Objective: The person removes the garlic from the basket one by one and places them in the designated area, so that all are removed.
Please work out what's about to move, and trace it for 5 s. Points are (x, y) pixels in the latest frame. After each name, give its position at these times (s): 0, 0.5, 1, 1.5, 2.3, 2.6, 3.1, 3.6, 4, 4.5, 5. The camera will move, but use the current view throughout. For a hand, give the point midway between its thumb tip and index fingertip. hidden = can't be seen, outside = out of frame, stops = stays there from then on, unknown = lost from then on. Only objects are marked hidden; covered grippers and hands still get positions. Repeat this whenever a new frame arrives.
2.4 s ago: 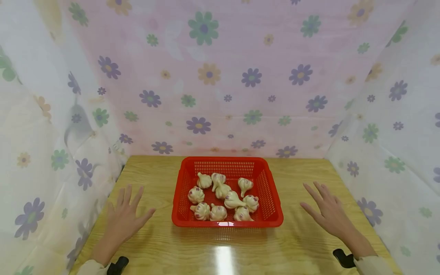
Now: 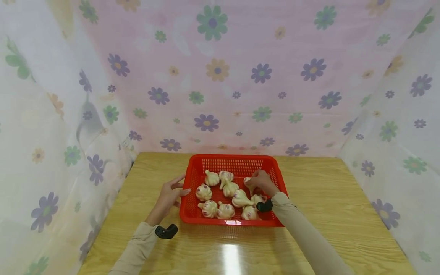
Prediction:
white garlic bulb with purple streaks: (249, 183) (250, 182) (253, 176) (257, 170) (271, 165) (279, 165) (288, 167) (290, 173) (289, 177) (289, 182) (289, 182)
right hand: (254, 184) (253, 180) (258, 173) (261, 167) (276, 161) (284, 160) (293, 163) (296, 168) (295, 173) (295, 178) unknown

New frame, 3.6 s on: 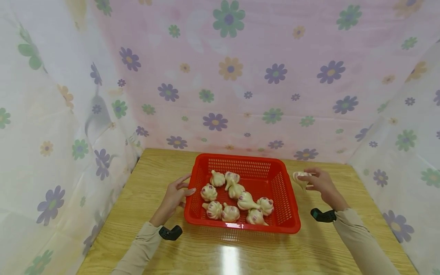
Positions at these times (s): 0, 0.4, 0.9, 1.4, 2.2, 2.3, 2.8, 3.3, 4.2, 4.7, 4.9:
white garlic bulb with purple streaks: (300, 178) (299, 183) (298, 187) stops
right hand: (305, 174) (305, 178) (304, 183) unknown

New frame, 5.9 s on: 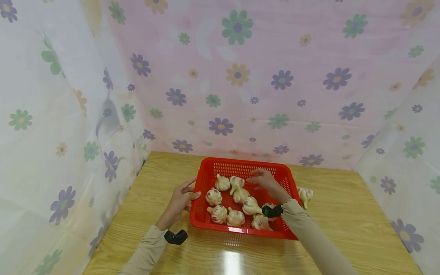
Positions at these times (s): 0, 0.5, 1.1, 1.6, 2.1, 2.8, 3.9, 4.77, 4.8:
white garlic bulb with purple streaks: (236, 183) (236, 183) (235, 182) (235, 182) (238, 177) (247, 170) (271, 170) (298, 172) (299, 172)
right hand: (253, 177) (245, 178) (242, 181) (241, 182) (242, 178) (251, 168) (274, 167) (304, 168) (305, 168)

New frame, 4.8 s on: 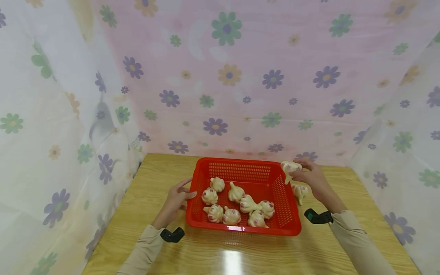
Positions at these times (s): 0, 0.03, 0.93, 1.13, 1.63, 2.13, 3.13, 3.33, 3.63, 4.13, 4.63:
white garlic bulb with purple streaks: (291, 169) (292, 169) (315, 178) (317, 181) (321, 188) (321, 191) stops
right hand: (297, 166) (298, 166) (321, 174) (322, 177) (328, 185) (329, 188) (327, 189) (328, 188) (330, 185) (323, 177) (307, 170)

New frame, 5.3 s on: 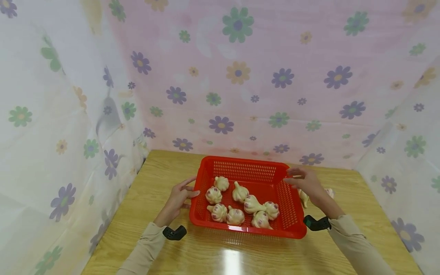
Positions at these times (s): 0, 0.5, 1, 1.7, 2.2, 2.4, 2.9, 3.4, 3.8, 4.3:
white garlic bulb: (240, 193) (240, 193) (240, 193) (240, 193) (238, 192) (237, 193) (237, 193) (240, 190) (244, 185) (254, 181)
right hand: (291, 175) (274, 178) (261, 183) (251, 187) (243, 192) (242, 192) (241, 193) (243, 189) (247, 184) (257, 180)

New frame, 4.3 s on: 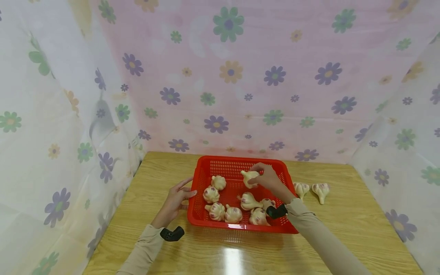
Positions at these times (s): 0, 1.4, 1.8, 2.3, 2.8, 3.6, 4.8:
white garlic bulb: (250, 179) (287, 178) (299, 179) (311, 181) (317, 184) (329, 187) (341, 195)
right hand: (253, 177) (291, 175) (303, 175) (313, 177) (321, 179) (331, 183) (346, 191)

